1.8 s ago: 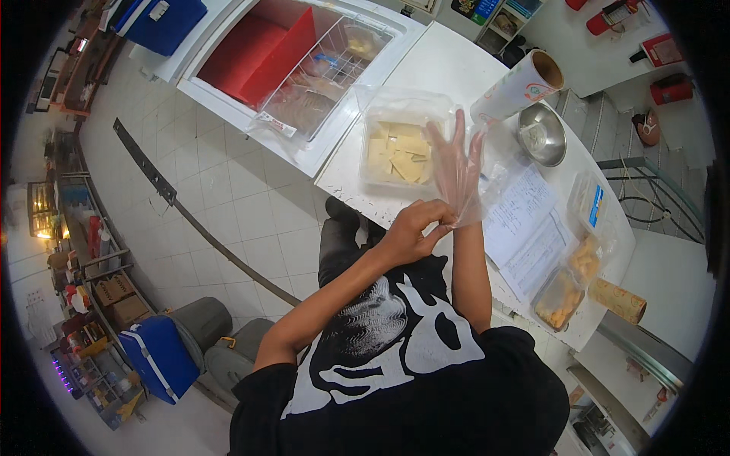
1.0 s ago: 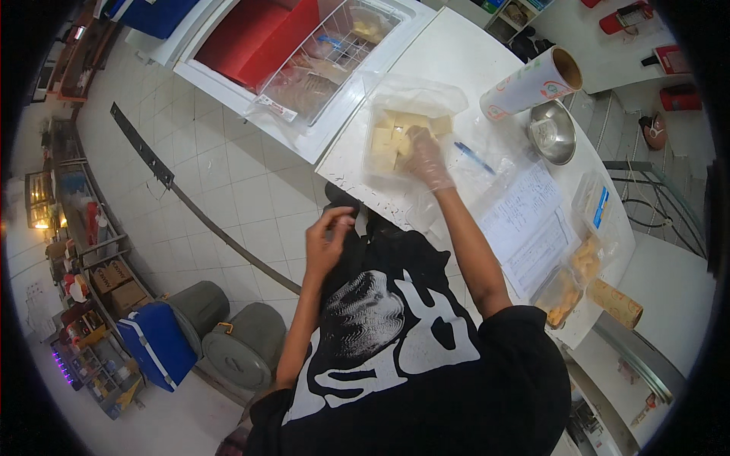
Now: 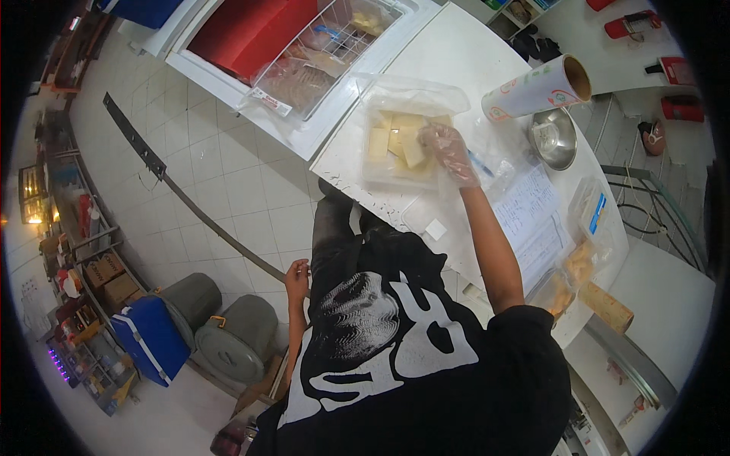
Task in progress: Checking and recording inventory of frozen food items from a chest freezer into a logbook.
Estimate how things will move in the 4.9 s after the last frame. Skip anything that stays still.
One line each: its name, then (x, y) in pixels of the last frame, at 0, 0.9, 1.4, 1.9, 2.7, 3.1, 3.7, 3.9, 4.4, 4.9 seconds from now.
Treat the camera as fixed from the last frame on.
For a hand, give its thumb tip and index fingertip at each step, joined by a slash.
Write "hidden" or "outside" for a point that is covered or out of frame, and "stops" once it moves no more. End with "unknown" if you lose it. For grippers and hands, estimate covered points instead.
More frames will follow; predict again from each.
small stack of cheese slices: (427, 141) (447, 156) (427, 160) (428, 147) (411, 137) (428, 157) (396, 151) (412, 146) (418, 159) (413, 176)
right hand: (419, 135)/(419, 136) (445, 140)/(435, 134) (427, 157)/(432, 143) (428, 154)/(426, 141) (409, 142)/(412, 126) (428, 168)/(420, 141) (409, 165)/(389, 138) (419, 157)/(401, 131) (426, 170)/(412, 152) (418, 188)/(414, 167)

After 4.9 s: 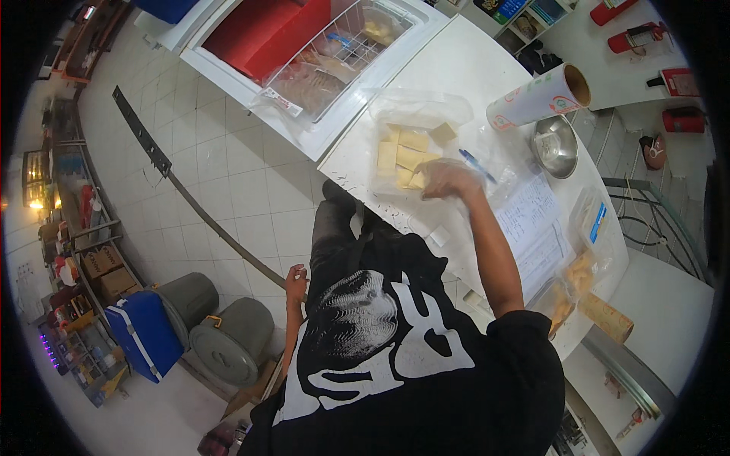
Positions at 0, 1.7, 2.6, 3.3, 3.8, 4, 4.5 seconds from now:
blue ballpoint pen: (478, 166) (478, 166) (478, 166) (478, 166) (483, 153) (482, 147) (475, 161)
left hand: (305, 269)/(302, 264) (307, 269)/(308, 265) (314, 239)/(311, 230) (389, 240)/(394, 213) (323, 213)/(325, 199) (311, 209)/(313, 199) (301, 208)/(305, 198)
right hand: (423, 191)/(419, 172) (422, 141)/(430, 129) (456, 114)/(454, 107) (471, 171)/(473, 165) (495, 159)/(495, 155) (489, 140)/(492, 136) (488, 178)/(489, 177)

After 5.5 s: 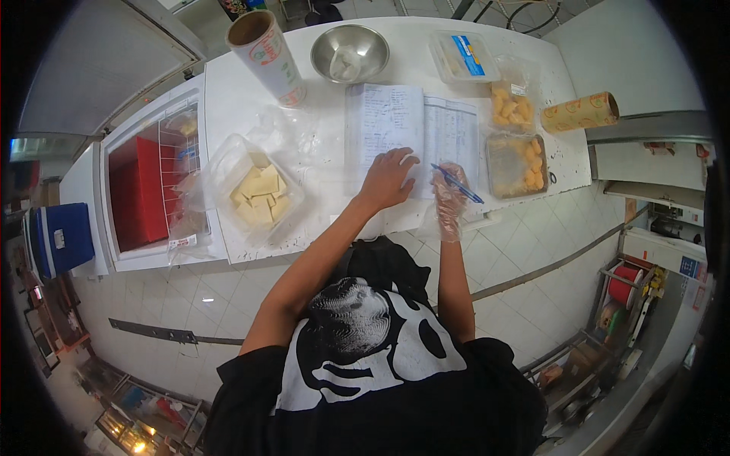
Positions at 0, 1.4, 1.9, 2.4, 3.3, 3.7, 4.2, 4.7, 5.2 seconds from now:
clear plastic lid with white label: (340, 203) (340, 203) (340, 203) (340, 203) (340, 203) (340, 203) (340, 203) (365, 194) (263, 191)
blue ballpoint pen: (457, 184) (427, 159) (428, 160) (431, 159) (315, 118) stops
left hand: (410, 182)/(415, 161) (407, 186)/(403, 164) (408, 184)/(405, 161) (408, 183)/(406, 157) (212, 219)/(200, 212) (207, 199)/(187, 198) (222, 188)/(224, 177) (286, 231)/(280, 214) (244, 225)/(225, 216)
right hand: (434, 171)/(440, 167) (409, 145)/(413, 150) (409, 148)/(414, 150) (411, 146)/(416, 149) (314, 136)/(321, 115) (272, 164)/(270, 156) (253, 218)/(249, 211) (365, 207)/(380, 195) (264, 234)/(252, 214)

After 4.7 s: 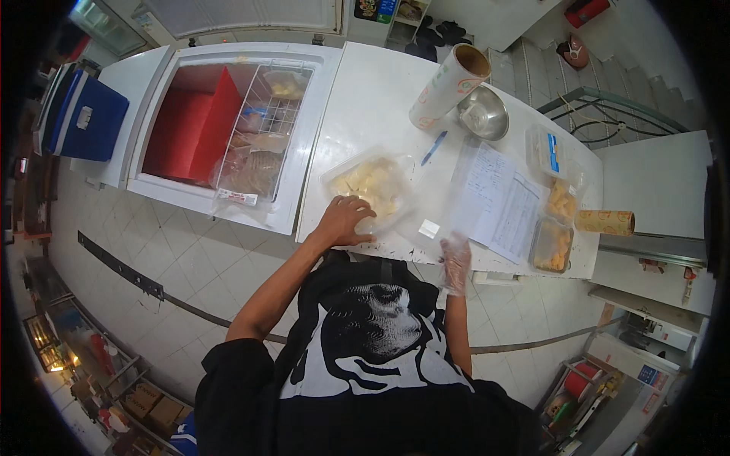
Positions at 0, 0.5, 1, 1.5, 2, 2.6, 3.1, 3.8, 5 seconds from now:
clear plastic tub of cheese slices: (368, 193) (368, 191) (363, 196) (366, 201) (374, 193) (311, 133) (291, 104) (280, 111) (280, 111)
clear plastic lid with white label: (443, 228) (373, 187) (365, 192) (365, 197) (374, 189) (312, 130) (290, 102) (280, 108) (280, 108)
zip bag of banana slices: (285, 84) (285, 84) (285, 84) (285, 84) (285, 84) (285, 84) (285, 84) (285, 84) (299, 89)
left hand: (374, 232)/(371, 214) (334, 209)/(321, 191) (339, 190)/(319, 174) (350, 190)/(321, 176) (353, 202)/(324, 193) (269, 197)/(254, 189) (231, 279)/(222, 271) (267, 295)/(270, 295) (276, 323)/(280, 323)
right hand: (444, 239)/(454, 234) (362, 227)/(361, 203) (377, 173)/(381, 149) (372, 178)/(382, 148) (374, 177)/(386, 148) (333, 129)/(351, 122) (306, 109)/(316, 105) (308, 89)/(313, 79) (304, 87)/(306, 90)

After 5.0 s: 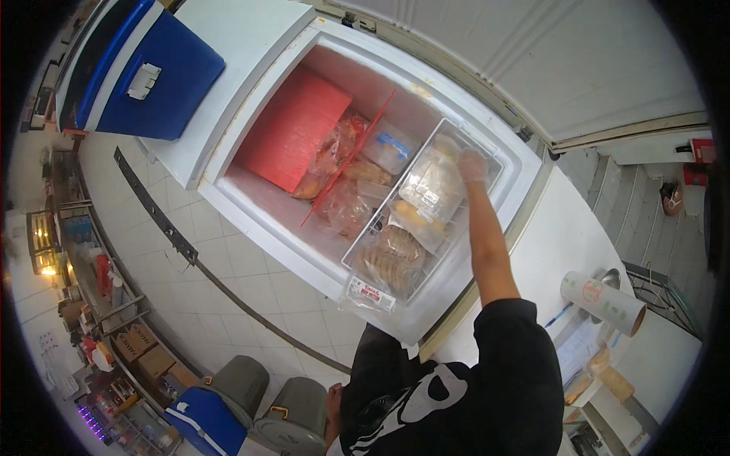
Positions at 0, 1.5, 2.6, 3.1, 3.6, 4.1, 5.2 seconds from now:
zip bag of banana slices: (459, 154) (525, 314) stops
left hand: (341, 381)/(341, 378) (487, 373)/(480, 354) outside (401, 415)/(417, 402) (380, 437)/(412, 426) (371, 433)/(409, 414) (357, 376)/(368, 376)
right hand: (463, 154)/(464, 156) (501, 352)/(522, 325) (437, 431)/(444, 434) (424, 440)/(428, 448) (410, 447)/(417, 451) (396, 449)/(405, 452) (540, 331)/(546, 321)

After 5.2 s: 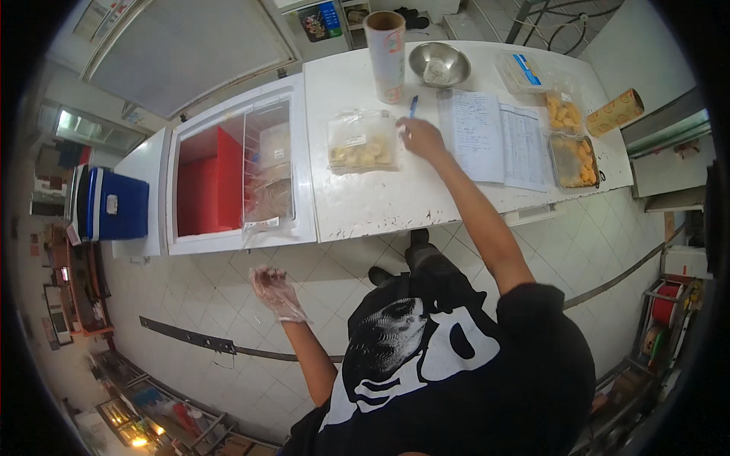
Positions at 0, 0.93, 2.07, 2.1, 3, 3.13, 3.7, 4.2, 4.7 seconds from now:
blue ballpoint pen: (412, 111) (494, 128) (518, 143) (512, 142) (491, 149) stops
left hand: (250, 272)/(260, 269) (445, 163)/(441, 156) (481, 164)/(480, 148) stops
right hand: (398, 139)/(392, 129) (491, 126)/(492, 118) (516, 136)/(508, 132) (511, 134)/(503, 132) (477, 141)/(479, 140) stops

